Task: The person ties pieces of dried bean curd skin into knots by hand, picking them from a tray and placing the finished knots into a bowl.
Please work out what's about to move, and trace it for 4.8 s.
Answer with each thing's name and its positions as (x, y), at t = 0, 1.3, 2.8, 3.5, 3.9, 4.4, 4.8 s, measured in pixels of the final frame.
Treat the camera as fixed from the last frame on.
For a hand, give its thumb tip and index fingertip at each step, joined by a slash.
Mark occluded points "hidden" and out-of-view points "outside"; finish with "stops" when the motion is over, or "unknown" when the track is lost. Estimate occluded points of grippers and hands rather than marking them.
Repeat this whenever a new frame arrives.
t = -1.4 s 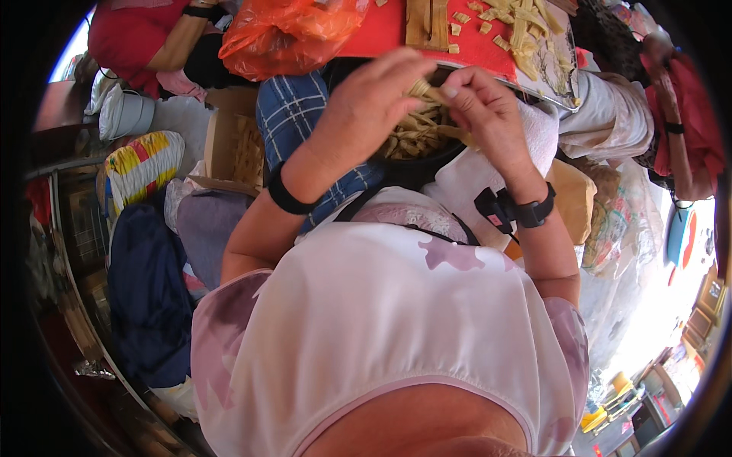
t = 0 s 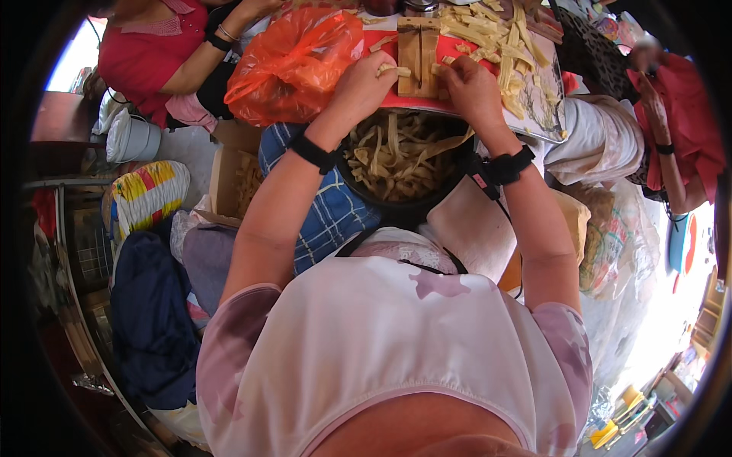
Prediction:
long bean curd skin strip: (437, 70) (385, 131) (401, 154) (420, 60) (432, 68) (388, 138) (411, 128)
left hand: (396, 71)/(392, 66) (374, 126)/(391, 118) (389, 139)/(381, 138) (401, 62)/(406, 56) (393, 70)/(390, 63) (390, 116)/(411, 124) (394, 146)/(407, 131)
right hand: (444, 70)/(448, 72) (393, 153)/(405, 136) (409, 161)/(416, 163) (439, 65)/(441, 75) (441, 72)/(445, 78) (393, 154)/(392, 138) (412, 126)/(409, 129)

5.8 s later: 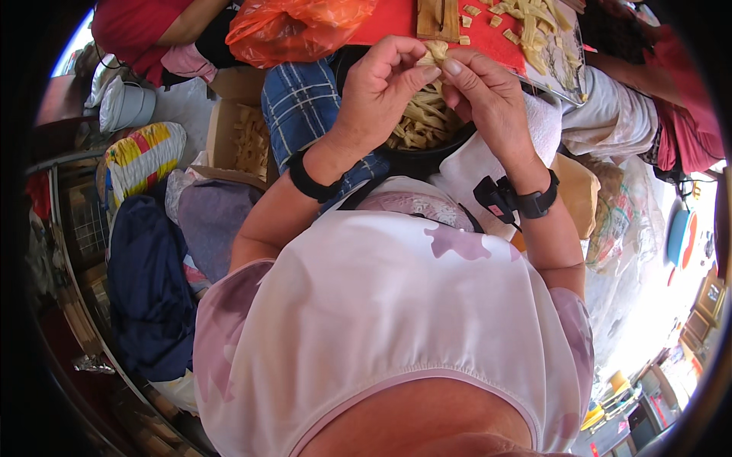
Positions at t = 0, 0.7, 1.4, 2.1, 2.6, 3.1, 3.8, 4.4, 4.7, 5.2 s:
long bean curd skin strip: (435, 53) (435, 94) (434, 26) (452, 20) (477, 79) (569, 120) (409, 92) (400, 101) (415, 80) (439, 62)
left hand: (434, 65)/(428, 62) (426, 108)/(426, 91) (423, 25)/(429, 22) (416, 13)/(414, 13) (436, 124)/(432, 118) (414, 60)/(415, 64) (406, 80)/(424, 84) (380, 89)/(404, 63) (403, 82)/(417, 71) (431, 79)/(430, 63)
right hand: (452, 63)/(436, 62) (440, 86)/(441, 92) (460, 31)/(466, 39) (461, 18)/(468, 20) (559, 36)/(536, 37) (695, 223)/(698, 205) (408, 119)/(408, 111) (413, 82)/(406, 96) (425, 100)/(435, 81) (444, 74)/(443, 78)

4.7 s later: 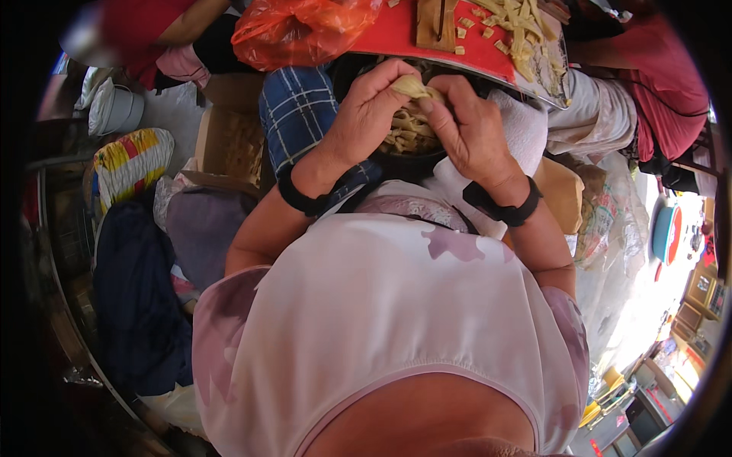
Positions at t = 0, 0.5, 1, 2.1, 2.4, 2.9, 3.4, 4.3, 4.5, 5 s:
long bean curd skin strip: (413, 88) (435, 71) (438, 65) (434, 32) (430, 17) (419, 51) (433, 76) (431, 64) (434, 69) (425, 101)
left hand: (401, 90)/(414, 79) (428, 87)/(427, 72) (413, 62)/(411, 45) (421, 32)/(425, 28) (414, 17)/(418, 15) (412, 72)/(427, 86) (413, 91)/(423, 82) (425, 78)/(422, 72) (406, 61)/(405, 57) (414, 108)/(426, 85)
right hand: (424, 105)/(432, 89) (441, 83)/(439, 86) (471, 64)/(464, 75) (456, 39)/(455, 52) (450, 19)/(448, 31) (433, 68)/(433, 58) (441, 76)/(436, 82) (446, 75)/(432, 80) (468, 72)/(451, 79) (438, 91)/(434, 92)

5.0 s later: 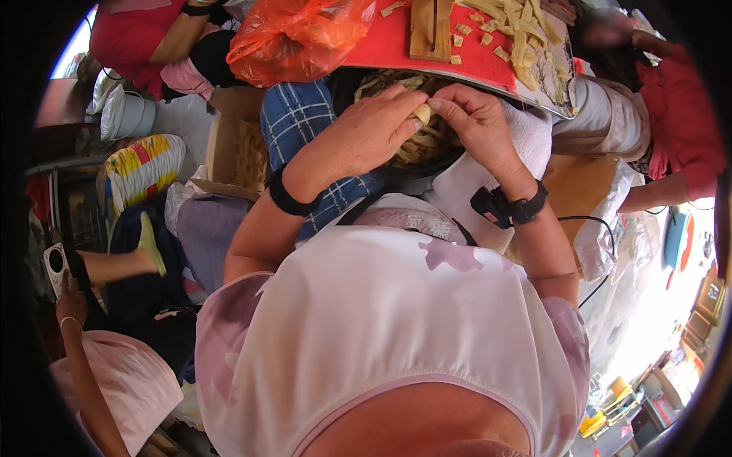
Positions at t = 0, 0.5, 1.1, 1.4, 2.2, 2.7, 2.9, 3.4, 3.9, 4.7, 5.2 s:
long bean curd skin strip: (422, 113) (425, 109) (420, 95) (432, 47) (444, 34) (441, 64) (436, 94) (398, 97) (411, 108) (414, 101) (432, 85)
left hand: (410, 121)/(424, 96) (420, 124)/(417, 103) (398, 82)/(403, 71) (411, 50)/(414, 46) (393, 31)/(396, 26) (411, 66)/(419, 64) (413, 75)/(420, 89) (402, 103)/(405, 94) (414, 116)/(427, 122) (400, 97)/(414, 90) (400, 79)/(406, 71)
right hand: (436, 103)/(432, 104) (435, 102)/(436, 100) (435, 111)/(436, 113) (457, 58)/(460, 59) (453, 39)/(462, 47) (419, 73)/(406, 87) (414, 100)/(402, 104) (413, 101)/(408, 90) (411, 105)/(407, 103) (433, 103)/(422, 99) (461, 78)/(450, 90)

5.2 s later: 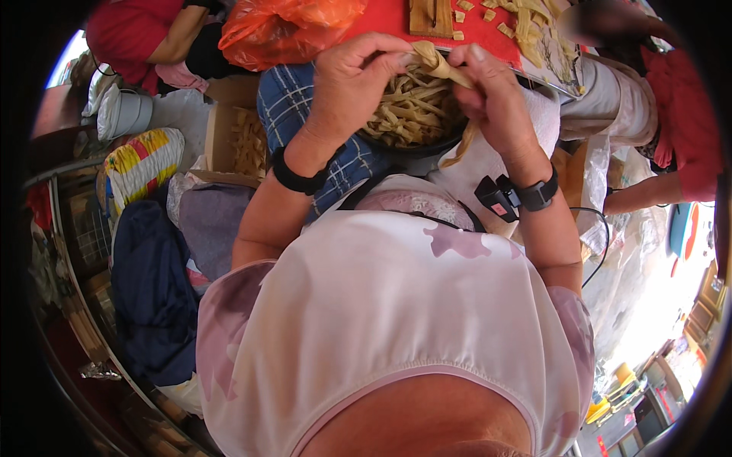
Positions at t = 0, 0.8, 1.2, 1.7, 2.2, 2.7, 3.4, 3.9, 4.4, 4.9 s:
long bean curd skin strip: (435, 62) (413, 62) (434, 4) (459, 11) (401, 73) (400, 79) (420, 56) (426, 56) (410, 82) (432, 7)
left hand: (401, 56)/(407, 47) (394, 51)/(394, 48) (417, 1)/(420, 6) (405, 26)/(397, 27) (407, 76)/(424, 86) (388, 73)/(403, 55) (417, 74)/(415, 62) (408, 61)/(407, 42) (396, 73)/(395, 67) (414, 7)/(420, 6)
right hand: (465, 54)/(454, 67) (425, 67)/(429, 62) (455, 6)/(457, 13) (461, 22)/(465, 23) (404, 83)/(395, 84) (407, 73)/(413, 82) (432, 69)/(421, 70) (462, 55)/(463, 58) (420, 82)/(425, 77) (456, 7)/(460, 13)

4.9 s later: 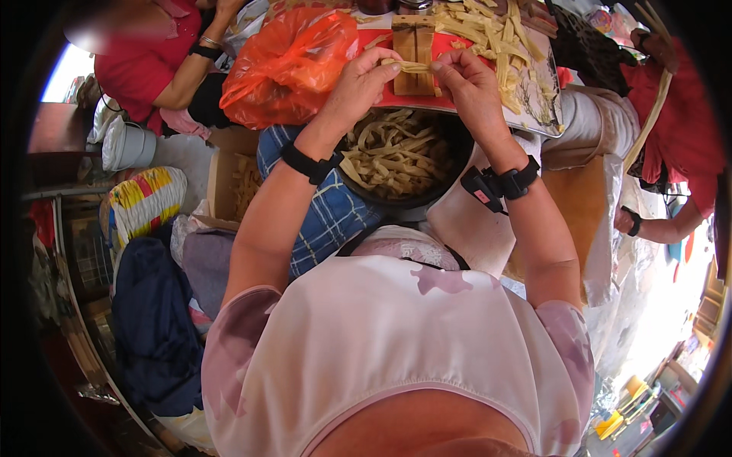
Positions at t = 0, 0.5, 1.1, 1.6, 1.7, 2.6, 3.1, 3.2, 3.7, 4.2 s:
second bean curd skin strip: hidden hidden hidden hidden (387, 152) (443, 136) (440, 141) (413, 164) (412, 163) (399, 152)
left hand: (397, 67)/(403, 64) (389, 65)/(389, 62) (354, 134)/(361, 125) (335, 125)/(348, 125) (335, 124)/(348, 125) (407, 153)/(413, 151) (400, 143)/(406, 151) (404, 144)/(422, 158) (411, 173)/(418, 173) (390, 150)/(405, 138)
right hand: (436, 65)/(440, 70) (436, 65)/(438, 65) (420, 133)/(418, 130) (389, 163)/(394, 152) (387, 161)/(392, 150) (439, 152)/(430, 153) (446, 150)/(443, 137) (420, 173)/(416, 161) (416, 146)/(418, 143) (411, 163)/(410, 160)

